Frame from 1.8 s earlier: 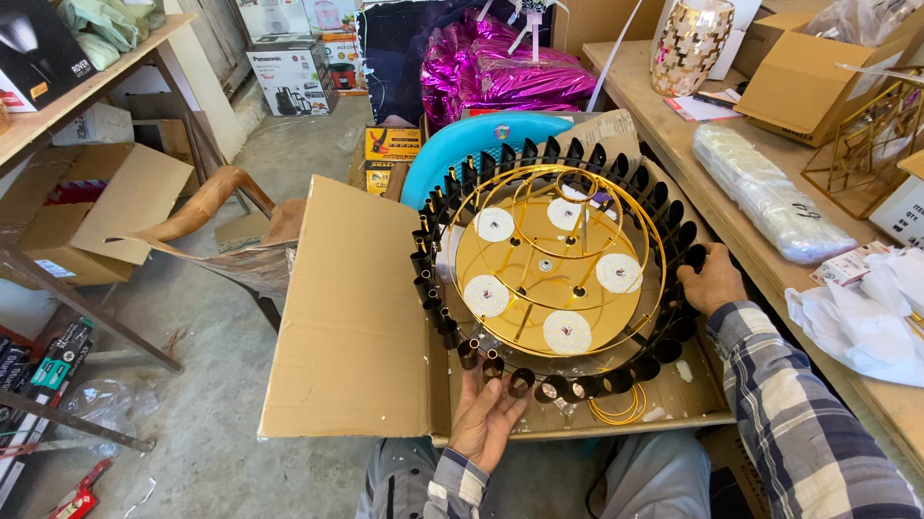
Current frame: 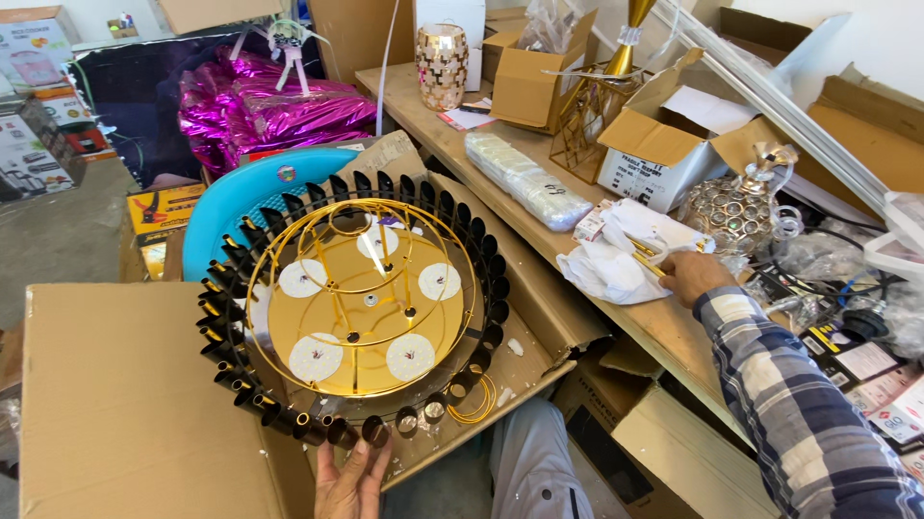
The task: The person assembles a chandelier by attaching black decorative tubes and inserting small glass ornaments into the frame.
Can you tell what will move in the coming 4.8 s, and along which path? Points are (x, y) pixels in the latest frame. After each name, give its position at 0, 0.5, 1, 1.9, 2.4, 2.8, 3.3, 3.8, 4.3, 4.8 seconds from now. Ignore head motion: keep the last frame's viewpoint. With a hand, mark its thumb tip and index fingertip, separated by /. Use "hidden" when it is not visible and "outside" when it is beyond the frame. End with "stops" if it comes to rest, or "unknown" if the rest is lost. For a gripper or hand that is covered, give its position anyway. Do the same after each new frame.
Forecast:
round gold chandelier with black tubes: (370, 300) (371, 297) (372, 295) (369, 305) (360, 310) (360, 310) (355, 314) (352, 316) (353, 314) (359, 308)
slim gold tube: (650, 265) (698, 247) (738, 272) (373, 413) (381, 422) (379, 423) (378, 426) (377, 425) hidden hidden
right hand: (663, 281)/(664, 277) (715, 247)/(714, 230) (785, 225)/(782, 217) (386, 403)/(384, 376) (384, 425)/(379, 409) (385, 420)/(382, 413) (386, 421)/(380, 415) (384, 419)/(382, 409) (377, 422)/(378, 412) (373, 417)/(373, 402)

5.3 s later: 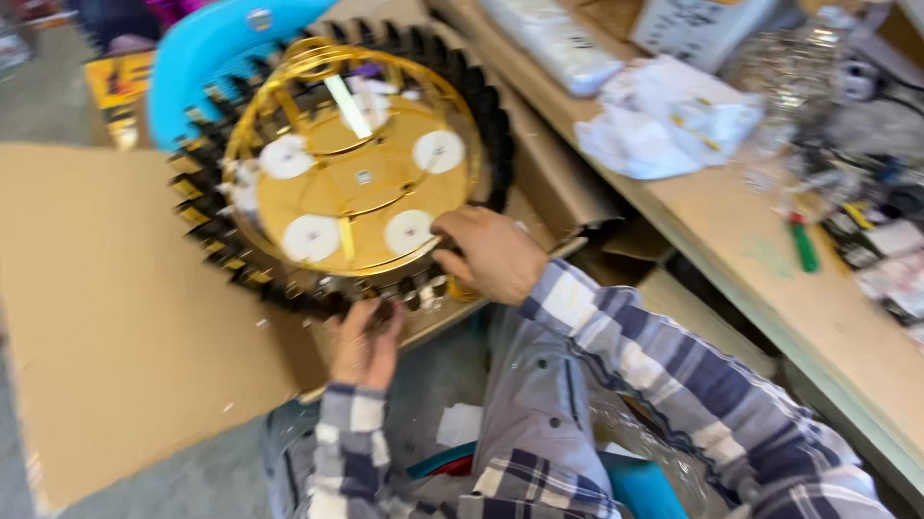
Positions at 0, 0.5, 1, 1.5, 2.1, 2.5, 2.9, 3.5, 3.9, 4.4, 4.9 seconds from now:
slim gold tube: hidden (356, 287) (364, 289) (368, 291) (379, 295) (389, 292) (393, 289) (397, 289) (395, 290) stops
left hand: (382, 293)/(360, 290) (367, 296)/(351, 292) (373, 300)/(344, 304) (375, 301)/(348, 306) (388, 302)/(372, 311) (401, 300)/(359, 297) stops
right hand: (437, 255)/(437, 233) (768, 160)/(760, 155) (783, 196)/(774, 194) (749, 190)/(748, 188) (619, 186)/(621, 182) (397, 257)/(405, 250) (387, 272)/(394, 277) (392, 285)/(394, 285) stops

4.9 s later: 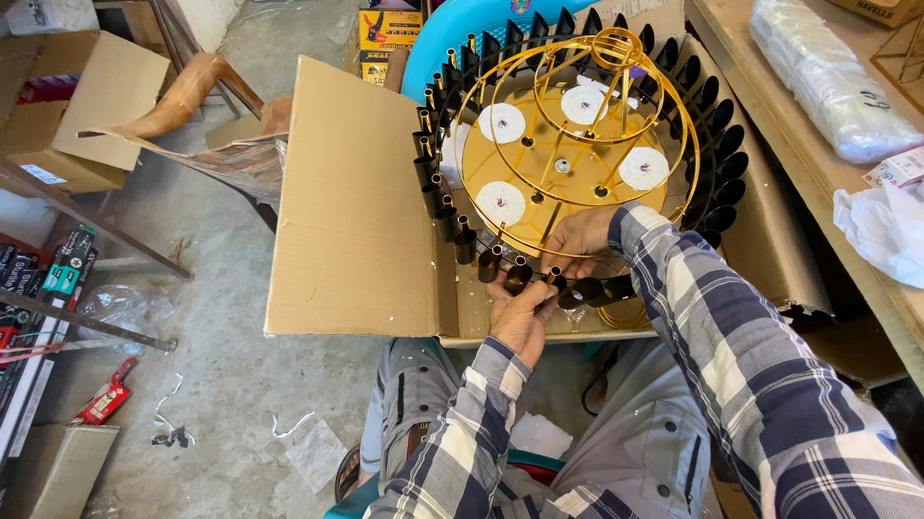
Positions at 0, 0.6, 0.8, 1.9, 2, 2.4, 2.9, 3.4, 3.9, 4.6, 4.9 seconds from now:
right hand: (549, 276)/(545, 274) (550, 276)/(548, 275) (549, 273)/(551, 275) (550, 276)/(571, 279) (544, 275)/(573, 280) (542, 260)/(558, 278) (549, 263)/(571, 276) stops

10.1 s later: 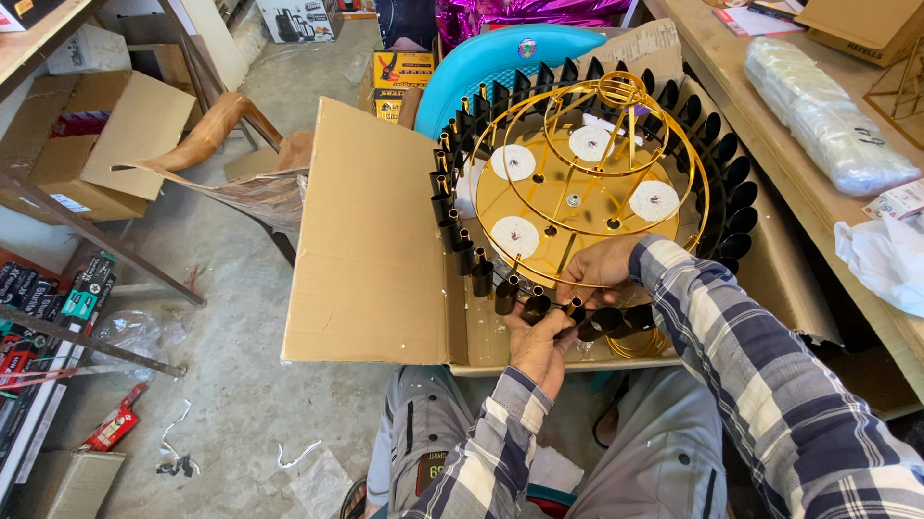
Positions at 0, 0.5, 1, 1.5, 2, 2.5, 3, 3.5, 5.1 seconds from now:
round gold chandelier with black tubes: (573, 202) (568, 202) (567, 199) (564, 198) (558, 199) (576, 185) (569, 209) (573, 220) (571, 223)
slim gold tube: (573, 306) (567, 304) (553, 302) (545, 301) (524, 303) (478, 264) (473, 262) (484, 268) (490, 270)
left hand: (577, 317)/(534, 302) (568, 317)/(524, 301) (547, 314)/(514, 298) (541, 313)/(505, 295) (524, 314)/(495, 292) (478, 278)/(475, 263) (466, 275)/(468, 259) (475, 257)/(477, 258) (483, 281)/(492, 300)
right hand: (573, 310)/(564, 309) (553, 288)/(561, 307) (679, 202)/(687, 198) (712, 172)/(721, 163) (703, 181)/(719, 178) (723, 229)/(753, 215) (701, 271)/(729, 261) stops

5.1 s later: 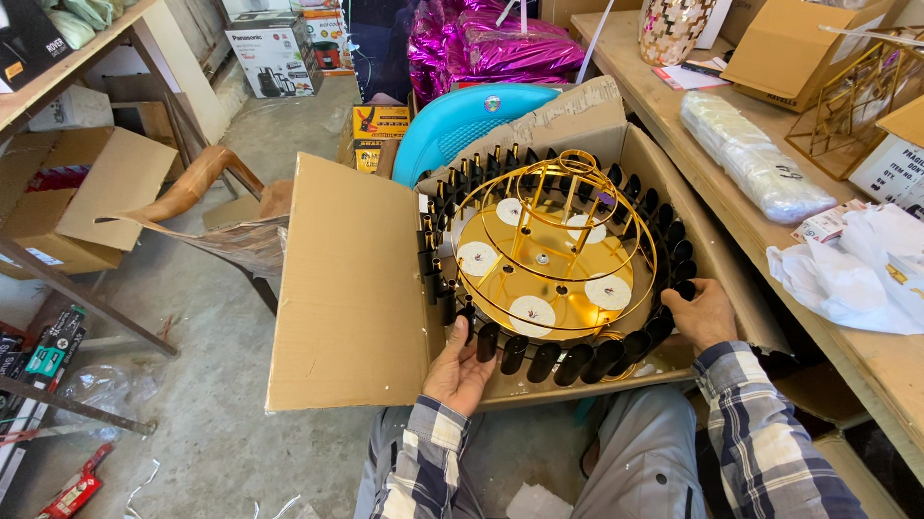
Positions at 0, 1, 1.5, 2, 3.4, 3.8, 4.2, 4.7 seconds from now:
slim gold tube: (469, 306) hidden hidden (454, 318) (456, 319) stops
slim gold tube: hidden hidden hidden (895, 265) outside outside outside outside
right hand: (663, 296)/(683, 290) outside outside (895, 290)/(899, 291) outside outside outside outside

